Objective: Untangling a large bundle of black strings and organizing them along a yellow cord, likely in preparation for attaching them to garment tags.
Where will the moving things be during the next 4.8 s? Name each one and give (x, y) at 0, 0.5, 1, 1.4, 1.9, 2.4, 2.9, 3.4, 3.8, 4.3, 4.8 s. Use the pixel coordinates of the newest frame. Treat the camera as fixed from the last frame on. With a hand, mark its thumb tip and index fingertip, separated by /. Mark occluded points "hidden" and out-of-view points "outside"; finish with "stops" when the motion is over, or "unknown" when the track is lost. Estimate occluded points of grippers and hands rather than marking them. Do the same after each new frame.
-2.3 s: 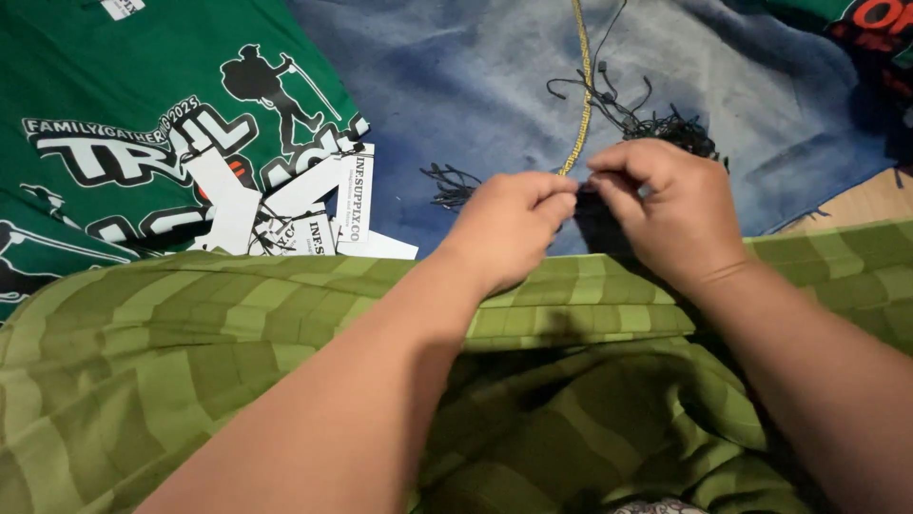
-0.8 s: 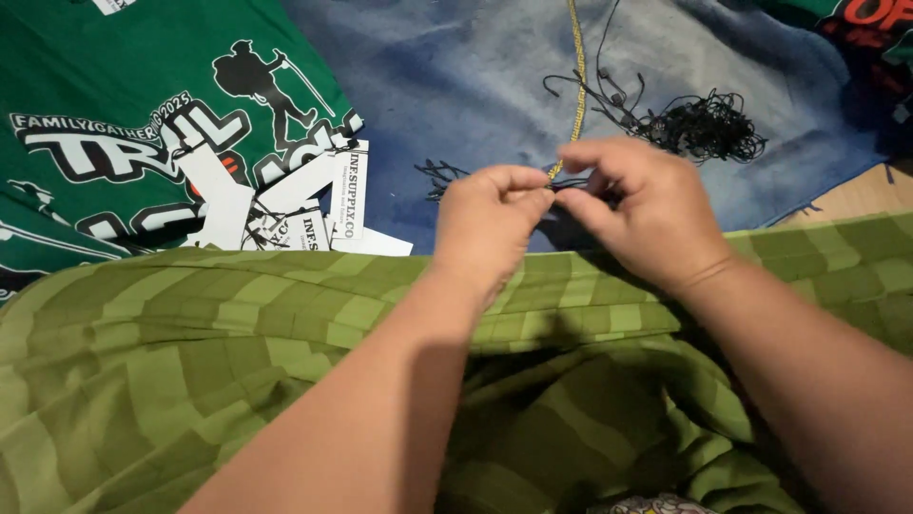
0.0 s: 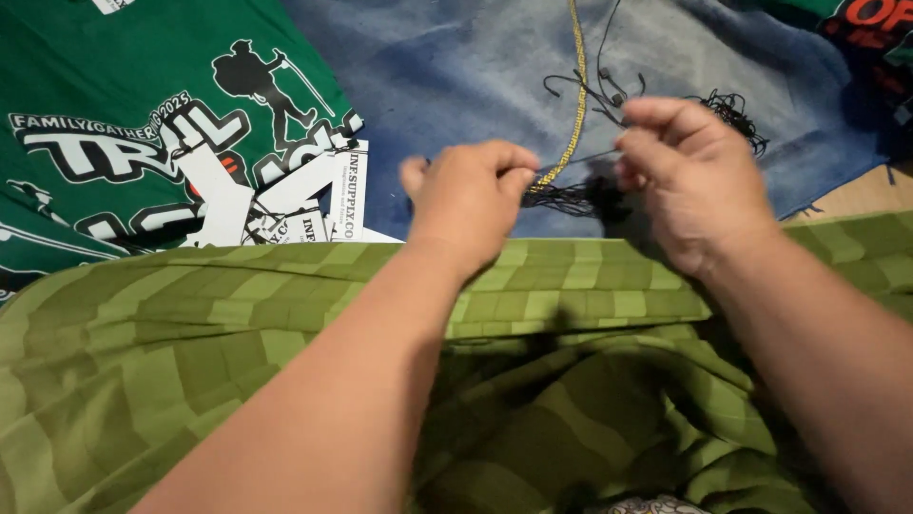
black tag string: (578, 160) (545, 183) (544, 187) (552, 185) hidden hidden hidden hidden hidden hidden hidden
black tag string: hidden hidden hidden hidden hidden (563, 171) (532, 187) (557, 163) (546, 184) hidden hidden
left hand: (525, 171)/(536, 173) (427, 184)/(443, 190) (472, 202)/(495, 162) (541, 260)/(522, 186) (536, 249)/(516, 187) (545, 226)/(559, 172) (533, 206)/(549, 195) (479, 168)/(477, 166) (443, 202)/(445, 208) (497, 190)/(502, 176) (533, 167)/(538, 173)
right hand: (627, 140)/(626, 110) (647, 180)/(641, 174) (635, 186)/(600, 175) (630, 193)/(624, 180) (671, 171)/(681, 163) (586, 177)/(576, 169) (556, 197)/(543, 188) (646, 168)/(630, 154) (647, 191)/(639, 197) (622, 172)/(620, 132) (561, 226)/(530, 190)

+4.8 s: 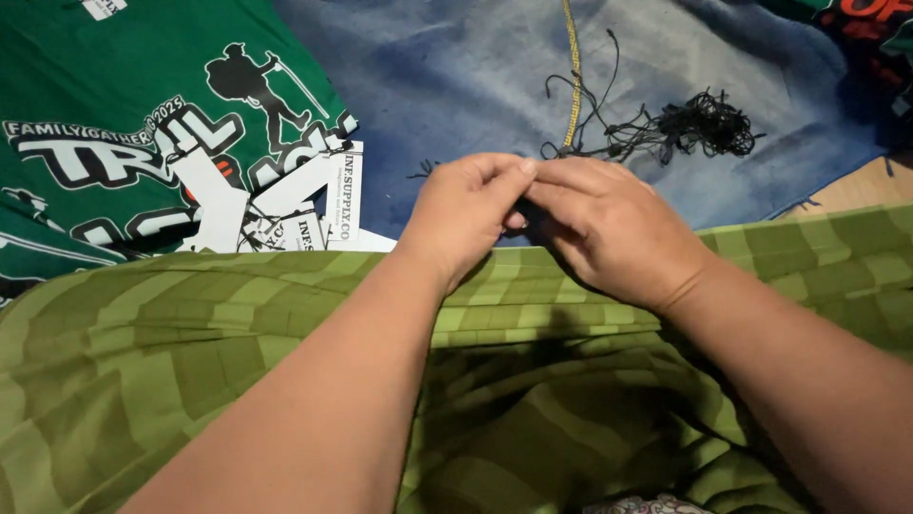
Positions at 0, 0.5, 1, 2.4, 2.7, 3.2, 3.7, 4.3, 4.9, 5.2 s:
black tag string: (549, 154) (522, 158) (554, 153) (546, 148) hidden hidden hidden hidden hidden hidden
black tag string: hidden hidden hidden hidden hidden hidden hidden hidden (533, 177) (544, 154)
left hand: (526, 166)/(532, 171) (499, 153)/(507, 157) (480, 141)/(490, 142) (474, 164)/(481, 153) (554, 202)/(547, 202) (465, 187)/(465, 192) (429, 199)/(427, 191) (506, 167)/(496, 127) (535, 204)/(557, 169) (484, 167)/(495, 162)
right hand: (555, 224)/(524, 189) (551, 219)/(522, 188) (637, 158)/(641, 145) (630, 167)/(625, 159) (579, 187)/(564, 182) (661, 167)/(656, 167) (637, 179)/(630, 156) (551, 183)/(539, 156) (544, 189)/(539, 180) (606, 166)/(598, 151)

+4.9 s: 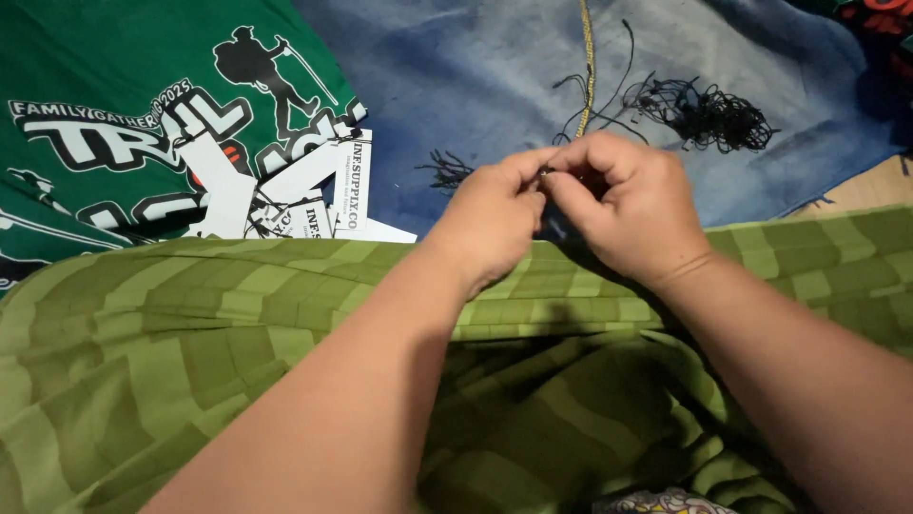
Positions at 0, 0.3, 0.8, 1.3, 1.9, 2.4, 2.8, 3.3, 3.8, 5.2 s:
black tag string: (545, 171) (557, 148) (553, 170) hidden hidden hidden hidden hidden hidden hidden
black tag string: hidden hidden hidden hidden (546, 198) (554, 190) (549, 166) hidden hidden hidden
black tag string: hidden hidden hidden hidden hidden hidden (617, 127) (636, 138) (607, 151) hidden
left hand: (547, 199)/(569, 164) (495, 160)/(506, 156) (442, 167)/(447, 173) (441, 187)/(438, 181) (535, 204)/(541, 192) (543, 202)/(539, 202) (460, 172)/(460, 171) (439, 193)/(432, 188) (545, 202)/(556, 145) (478, 189)/(448, 182)
right hand: (556, 183)/(552, 174) (620, 161)/(612, 146) (667, 161)/(665, 162) (663, 156)/(656, 142) (564, 212)/(566, 206) (578, 197)/(575, 193) (641, 172)/(640, 180) (706, 155)/(701, 167) (631, 170)/(629, 157) (643, 159)/(645, 151)

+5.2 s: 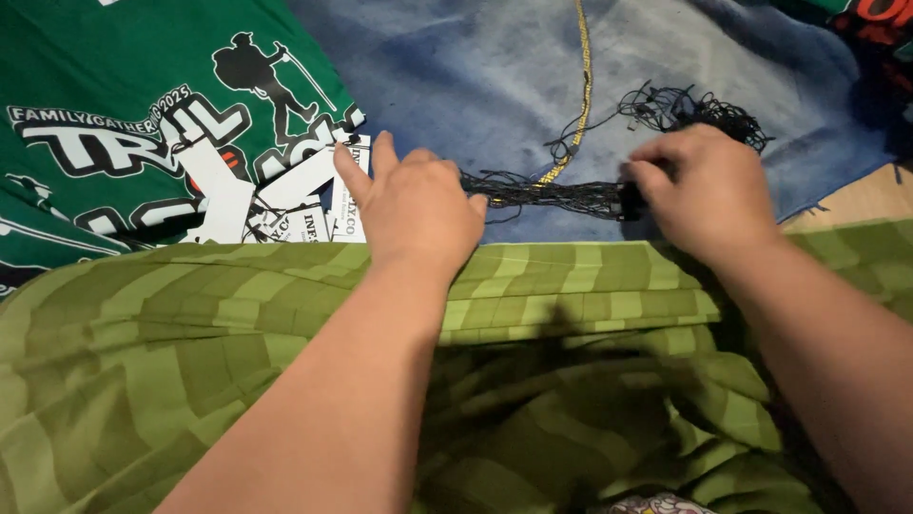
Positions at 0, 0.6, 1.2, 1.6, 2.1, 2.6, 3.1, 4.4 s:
black tag string: (564, 143) (563, 146) (534, 198) (554, 163) (552, 182) hidden hidden hidden
black tag string: hidden hidden hidden (580, 133) (580, 133) (580, 133) (532, 164) (553, 168)
left hand: (475, 197)/(445, 191) (508, 200)/(498, 181) (525, 204)/(525, 196) (472, 169)/(470, 181) (425, 191)/(433, 200) (461, 194)/(452, 187) (489, 195)/(490, 155) (448, 177)/(453, 183)
right hand: (638, 170)/(640, 161) (587, 162)/(577, 143) (551, 212)/(547, 201) (634, 169)/(630, 170) (660, 186)/(659, 193) (627, 177)/(599, 151) (558, 208)/(533, 172) (660, 174)/(654, 163)

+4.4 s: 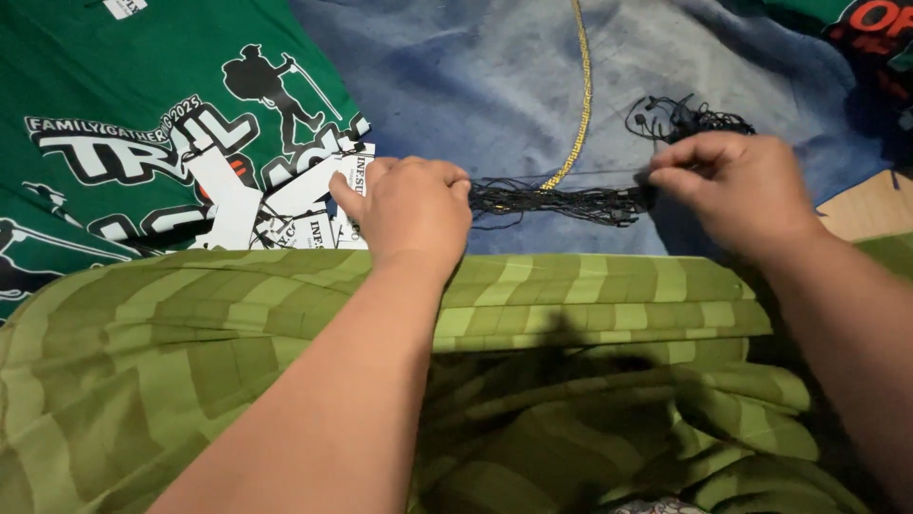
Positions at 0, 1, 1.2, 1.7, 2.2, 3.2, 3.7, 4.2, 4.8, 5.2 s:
tangled clump of black strings: (692, 123) (696, 136) (699, 127) (691, 129) (717, 124) (722, 135) stops
black tag string: hidden hidden hidden (684, 190) (684, 190) (660, 182) (573, 178) (526, 205) (550, 199) (559, 169)
left hand: (457, 183)/(461, 189) (470, 204)/(465, 185) (494, 210)/(496, 188) (494, 209)/(492, 189) (486, 211)/(484, 194) (491, 215)/(487, 198) (530, 221)/(537, 179) (535, 211)/(537, 211) (539, 205)/(545, 207) (480, 176)/(483, 178)
right hand: (665, 179)/(659, 168) (728, 142)/(727, 138) (723, 102)/(714, 97) (721, 174)/(742, 133) (783, 125)/(786, 119) (682, 169)/(691, 165) (592, 180)/(587, 173) (545, 210)/(535, 203) (563, 212)/(548, 197) (642, 175)/(637, 176)

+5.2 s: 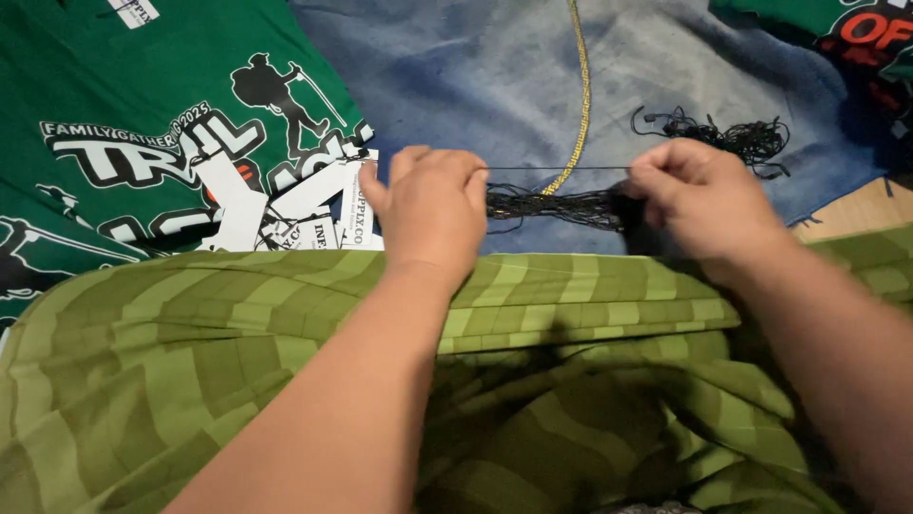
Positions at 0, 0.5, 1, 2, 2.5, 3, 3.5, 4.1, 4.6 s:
black tag string: (556, 168) (553, 193) (558, 190) hidden hidden hidden hidden hidden hidden
black tag string: hidden hidden hidden (556, 204) (552, 202) (551, 189) (568, 167) (555, 191) hidden
left hand: (479, 176)/(482, 178) (453, 202)/(458, 216) (475, 209)/(469, 201) (559, 222)/(564, 200) (553, 213)/(550, 211) (546, 201)/(549, 205) (465, 177)/(468, 193) (453, 201)/(451, 206) (501, 200)/(496, 187)
right hand: (639, 175)/(635, 176) (652, 204)/(651, 202) (663, 198)/(655, 181) (567, 209)/(557, 210) (562, 209)/(548, 198) (572, 202)/(556, 187) (684, 168)/(672, 158) (671, 194)/(657, 187) (653, 173)/(658, 172)

